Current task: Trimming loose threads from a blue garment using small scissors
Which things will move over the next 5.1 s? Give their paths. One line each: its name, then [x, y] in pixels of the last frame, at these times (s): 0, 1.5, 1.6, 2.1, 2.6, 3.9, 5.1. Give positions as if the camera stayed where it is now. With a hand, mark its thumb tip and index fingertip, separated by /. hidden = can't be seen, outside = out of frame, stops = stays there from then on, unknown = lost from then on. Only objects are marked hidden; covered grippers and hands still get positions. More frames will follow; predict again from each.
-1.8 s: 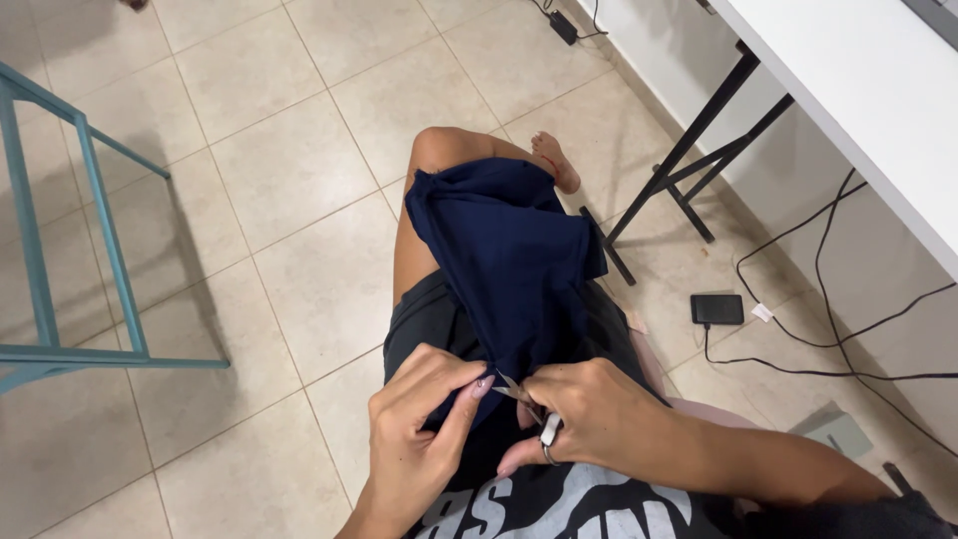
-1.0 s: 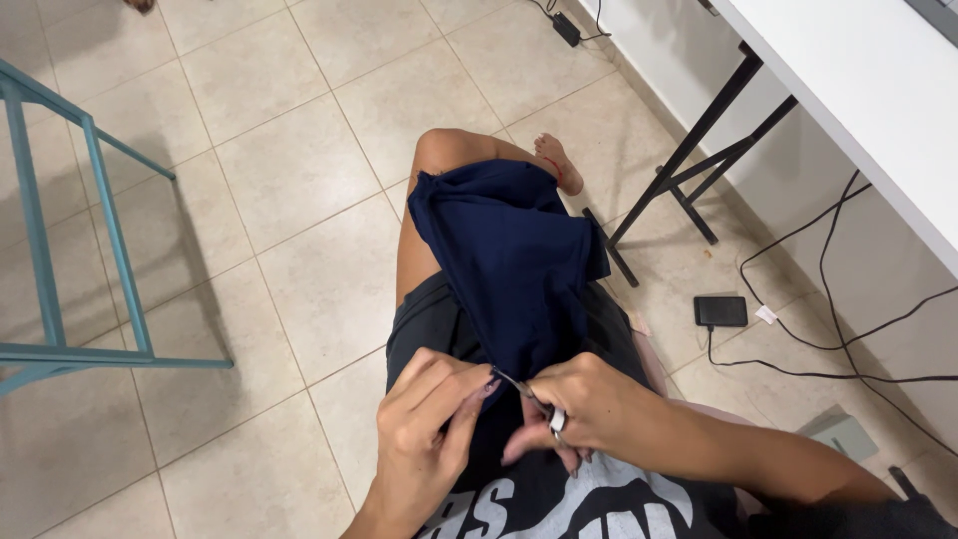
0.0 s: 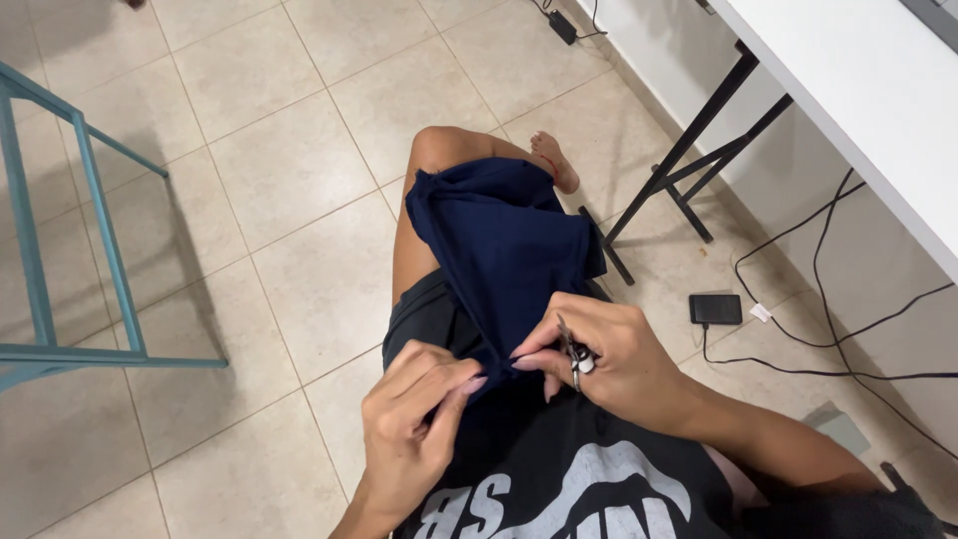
small metal scissors: [572, 350] [590, 413] [554, 420] [542, 399] [548, 398] [553, 407] [558, 403]
left hand: [474, 375]/[484, 375] [484, 365]/[492, 373] [487, 365]/[493, 374] [486, 369]/[498, 377] [495, 376]/[503, 377] [507, 379]/[516, 393] [497, 379]/[509, 391]
right hand: [520, 364]/[521, 357] [553, 483]/[535, 388] [522, 493]/[526, 398] [513, 464]/[540, 395] [517, 450]/[548, 401] [522, 470]/[559, 411] [527, 459]/[553, 420]

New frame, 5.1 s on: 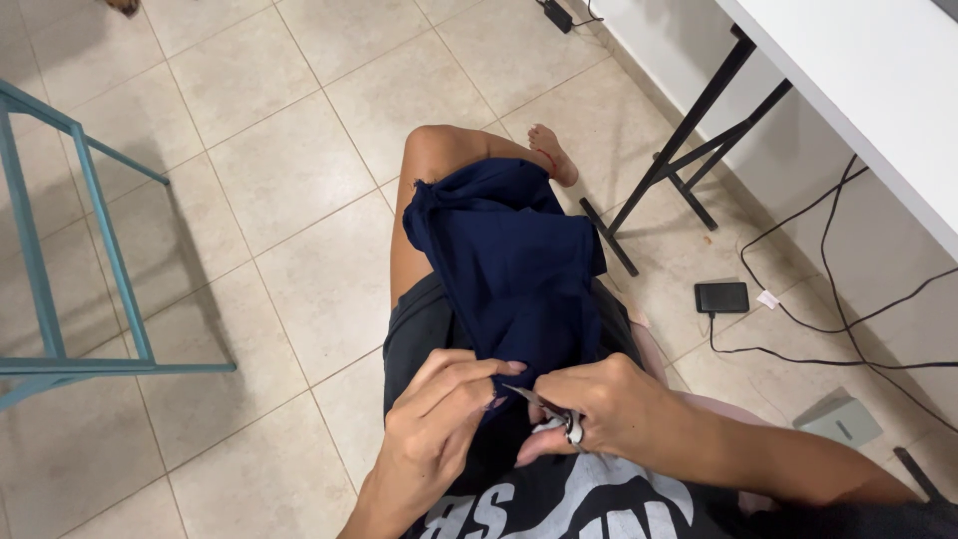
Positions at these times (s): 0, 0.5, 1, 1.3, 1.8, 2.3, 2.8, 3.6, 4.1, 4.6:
small metal scissors: [552, 409] [554, 411] [553, 411] [571, 408] [591, 336] [580, 372] [567, 326] [570, 380] [561, 434] [518, 323]
left hand: [486, 391]/[498, 402] [487, 392]/[497, 404] [487, 397]/[505, 400] [494, 397]/[499, 396] [471, 381]/[487, 379] [499, 384]/[499, 371] [498, 378]/[515, 379] [470, 375]/[480, 372] [486, 404]/[482, 389] [473, 400]/[483, 409]
right hand: [522, 467]/[548, 426] [523, 471]/[551, 428] [527, 481]/[549, 434] [541, 478]/[556, 433] [530, 357]/[550, 353] [525, 374]/[526, 367] [516, 340]/[526, 308] [516, 395]/[534, 373] [520, 411]/[517, 413] [470, 354]/[475, 339]

